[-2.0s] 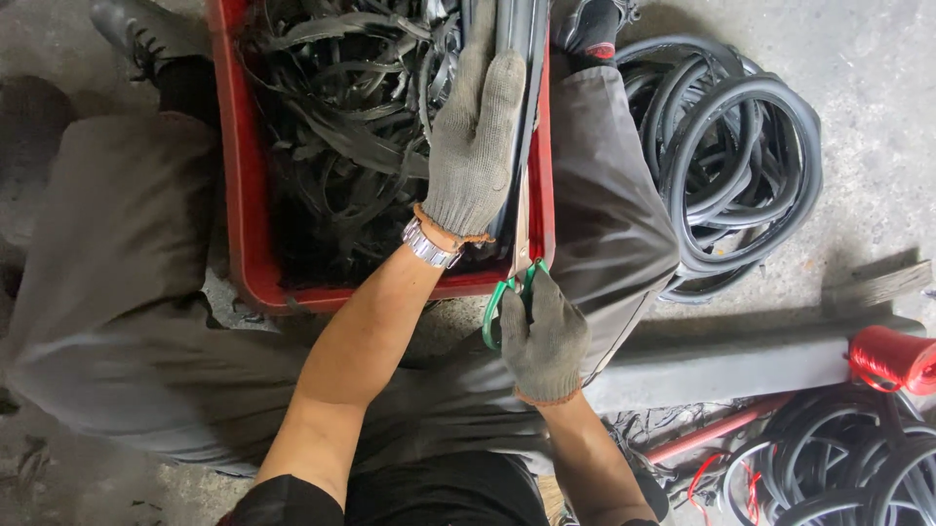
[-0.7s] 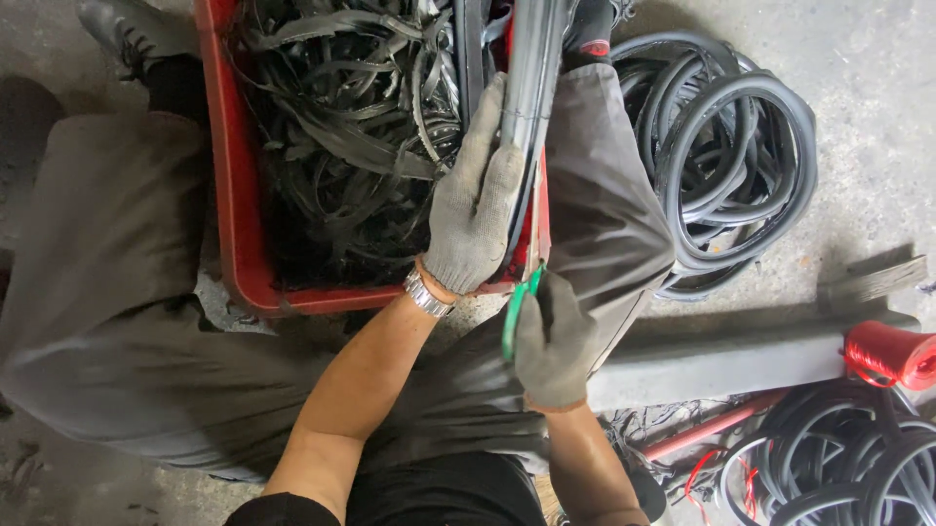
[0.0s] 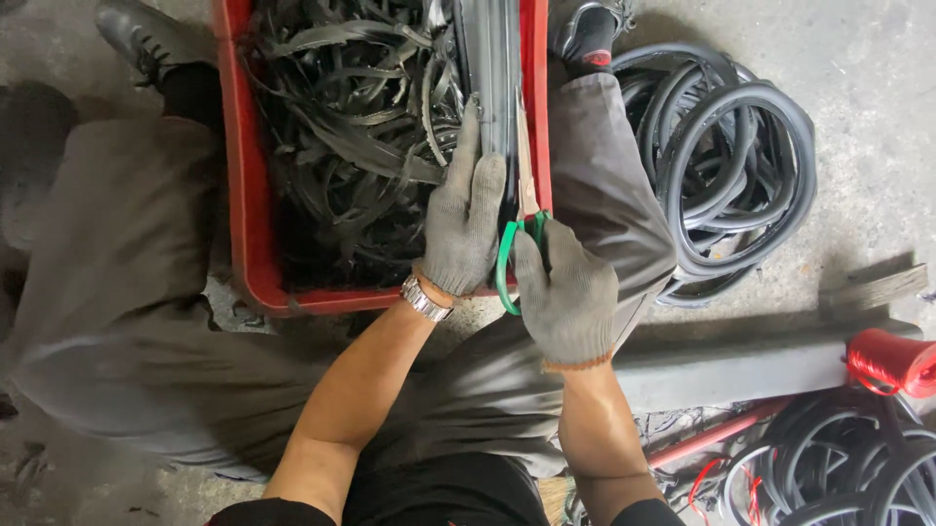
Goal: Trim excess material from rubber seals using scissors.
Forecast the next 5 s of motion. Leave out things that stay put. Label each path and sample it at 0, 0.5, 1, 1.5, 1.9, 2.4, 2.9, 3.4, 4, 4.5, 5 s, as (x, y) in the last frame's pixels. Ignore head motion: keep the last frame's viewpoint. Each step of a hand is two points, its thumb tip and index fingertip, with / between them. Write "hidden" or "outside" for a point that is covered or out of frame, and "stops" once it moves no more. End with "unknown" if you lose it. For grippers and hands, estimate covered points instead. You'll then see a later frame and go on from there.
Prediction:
green-handled scissors: (526, 202) (528, 125) (590, 119) (588, 174) (562, 214) (515, 245) (507, 243) (516, 228) (548, 237) (523, 255) (526, 206)
black rubber seal ring: (497, 91) (488, 97) (549, 105) (548, 97) (562, 67) (505, 78) (494, 86) (501, 79) (512, 97) (506, 93) (492, 92)
left hand: (494, 163)/(469, 103) (485, 172)/(461, 112) (510, 214)/(521, 168) outside (570, 40)/(581, 48) (492, 83)/(455, 9) (479, 80)/outside (490, 96)/(453, 15) (511, 169)/(473, 86) (494, 137)/(463, 67) (484, 143)/(452, 73)
right hand: (521, 232)/(532, 228) (525, 156)/(543, 169) (576, 158)/(567, 145) (543, 218)/(549, 203) (563, 237)/(571, 229) (514, 277)/(521, 254) (496, 274)/(521, 248) (507, 253)/(520, 238) (550, 268)/(543, 256) (518, 283)/(531, 266) (523, 244)/(534, 230)

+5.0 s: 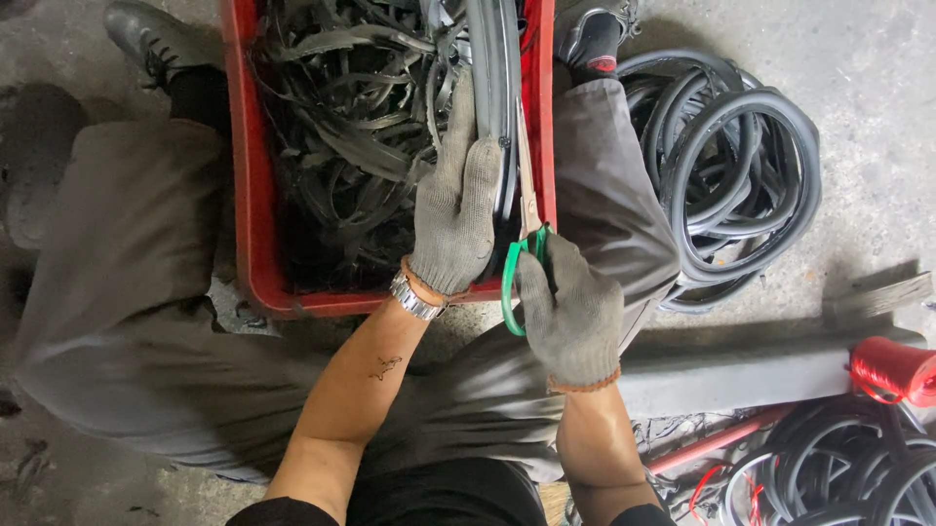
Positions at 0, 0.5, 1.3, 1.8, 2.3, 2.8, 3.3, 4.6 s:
green-handled scissors: (529, 213) (537, 168) (622, 198) (594, 219) (543, 264) (525, 247) (530, 222) (534, 175)
black rubber seal ring: (497, 99) (492, 109) (565, 143) (593, 75) (546, 95) (526, 94) (524, 92) (506, 91)
left hand: (488, 150)/(458, 80) (482, 165)/(451, 95) (559, 40)/(564, 34) (595, 62)/(607, 43) (534, 100)/(507, 28) (515, 62)/(492, 9) (513, 64)/(491, 14) (506, 140)/(476, 73)
right hand: (525, 251)/(536, 237) (539, 208)/(546, 201) (565, 253)/(592, 207) (574, 245)/(579, 245) (537, 293)/(543, 269) (516, 276)/(536, 254) (516, 253)/(542, 228) (532, 217)/(544, 207)

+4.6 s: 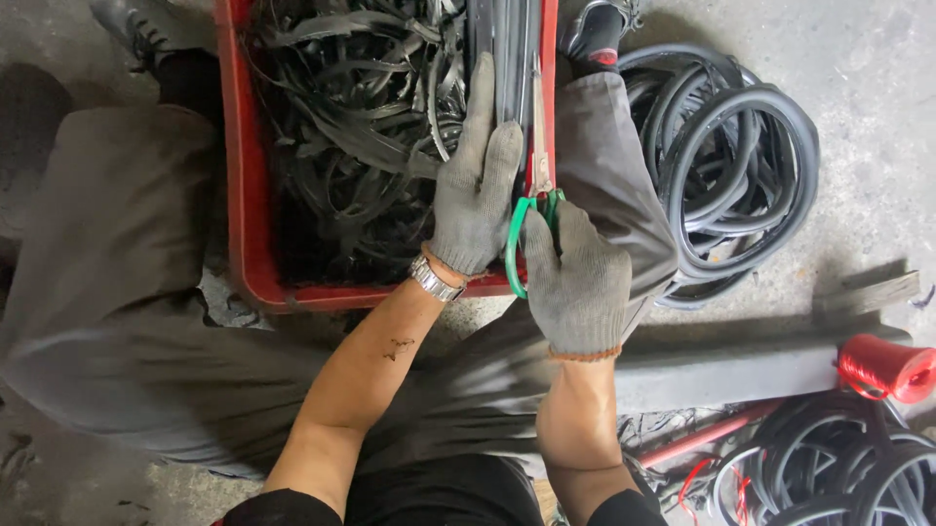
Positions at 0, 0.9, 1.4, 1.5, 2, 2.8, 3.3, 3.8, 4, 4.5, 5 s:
green-handled scissors: (538, 172) (662, 134) (597, 190) (548, 216) (577, 237) (535, 247) (531, 246) (539, 232) (537, 229) (533, 226) (607, 158)
black rubber seal ring: (512, 85) (632, 99) (576, 132) (545, 121) (592, 113) (540, 87) (537, 88) (540, 89) (540, 89) (534, 89) (592, 95)
left hand: (512, 136)/(481, 65) (599, 242)/(584, 147) (562, 145)/(541, 73) (531, 76)/(534, 35) (601, 44)/outside (527, 25)/outside (532, 19)/(541, 10) (531, 33)/outside (526, 39)/outside (522, 50)/outside (568, 180)/(555, 120)
right hand: (535, 215)/(547, 205) (637, 167)/(627, 170) (557, 236)/(568, 233) (515, 263)/(528, 242) (555, 267)/(555, 245) (521, 277)/(544, 256) (514, 276)/(536, 259) (523, 262)/(544, 245) (522, 258)/(540, 241) (526, 258)/(538, 239) (601, 188)/(604, 177)

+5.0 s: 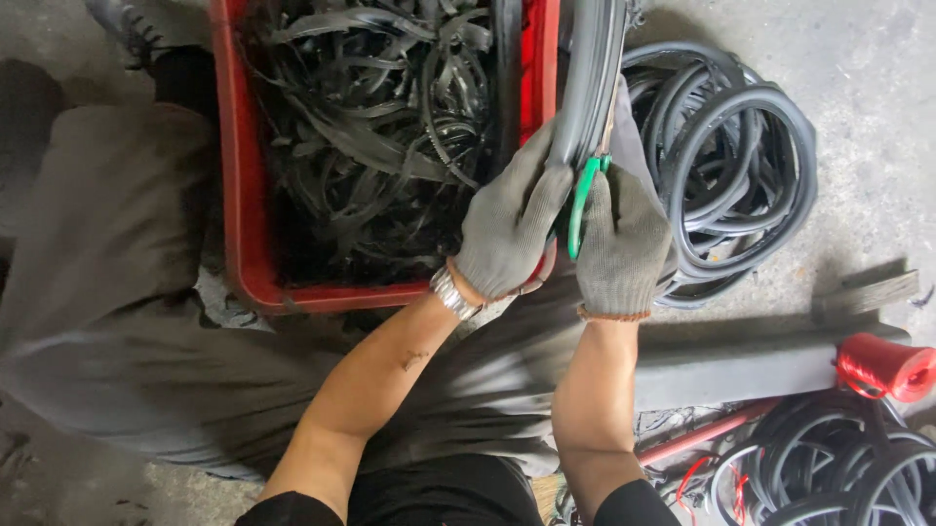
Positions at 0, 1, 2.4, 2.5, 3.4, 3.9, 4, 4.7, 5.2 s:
green-handled scissors: (601, 149) (535, 255) (518, 173) (508, 173) (485, 216) stops
black rubber seal ring: (585, 85) (524, 95) (444, 90) (420, 82) (421, 93) (567, 47) (607, 78) (508, 238) (300, 154)
left hand: (561, 172)/(547, 111) (512, 139)/(492, 62) (441, 102)/(439, 69) (401, 82)/(396, 51) (300, 266)/(228, 170) (352, 161)/(345, 101) (392, 178)/(387, 128) (163, 232)/(265, 256) (200, 261)/(82, 253)
right hand: (596, 180)/(599, 169) (529, 288)/(541, 267) (516, 202)/(521, 192) (496, 205)/(506, 205) (597, 126)/(558, 102) (671, 201)/(664, 150) (682, 220)/(655, 159) (731, 233)/(680, 296) (527, 150)/(529, 139)

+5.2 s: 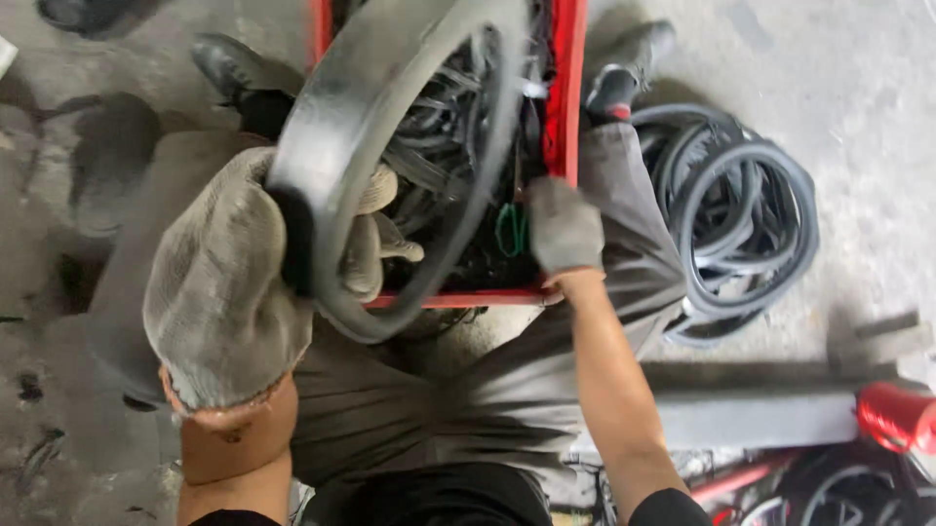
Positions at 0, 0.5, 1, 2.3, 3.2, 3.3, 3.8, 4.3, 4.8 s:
green-handled scissors: (515, 202) (488, 201) (595, 253) (555, 287) (549, 280) (549, 274) (545, 282) (551, 268) (538, 278)
black rubber seal ring: (402, 153) (415, 153) (531, 138) (561, 165) (547, 161) (547, 160) (546, 162) (550, 159) (539, 160)
left hand: (316, 226)/(281, 192) (385, 153)/(373, 87) (513, 77)/(560, 83) (547, 149)/(575, 141) (530, 161)/(551, 164) (530, 164)/(554, 168) (523, 170)/(556, 157) (534, 180)/(558, 166) (510, 167)/(537, 153)
right hand: (535, 197)/(536, 189) (483, 233)/(507, 232) (551, 290)/(566, 291) (541, 320)/(575, 300) (534, 306)/(562, 291) (534, 302)/(561, 287) (532, 311)/(555, 293) (536, 296)/(556, 284) (522, 308)/(543, 293)

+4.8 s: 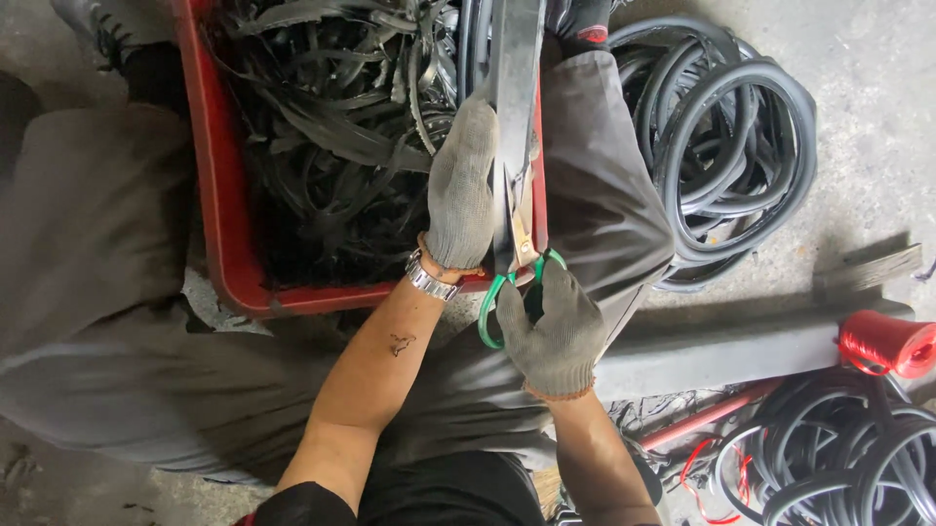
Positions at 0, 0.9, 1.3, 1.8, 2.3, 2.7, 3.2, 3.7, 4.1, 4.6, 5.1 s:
green-handled scissors: (521, 245) (547, 191) (537, 228) (547, 228) (525, 220) (530, 208) (533, 200) (528, 202) (528, 206) (534, 184) (535, 214)
black rubber seal ring: (513, 102) (525, 83) (499, 109) (565, 53) (532, 67) (531, 65) (521, 67) (513, 70) (515, 73) (507, 72) (515, 103)
left hand: (475, 116)/(511, 91) (499, 141)/(526, 98) outside outside (502, 33)/(546, 59) (504, 56)/(540, 77) (497, 86)/(533, 100) (485, 107)/(522, 117) (489, 134)/(527, 99) (494, 143)/(531, 117) outside
right hand: (505, 279)/(528, 261) (538, 234)/(555, 223) (540, 260)/(547, 237) (525, 263)/(549, 244) (507, 254)/(537, 237) (513, 245)/(541, 227) (517, 237)/(539, 228) (513, 238)/(536, 233) (512, 240)/(540, 230) (520, 218)/(539, 212) (531, 242)/(544, 238)

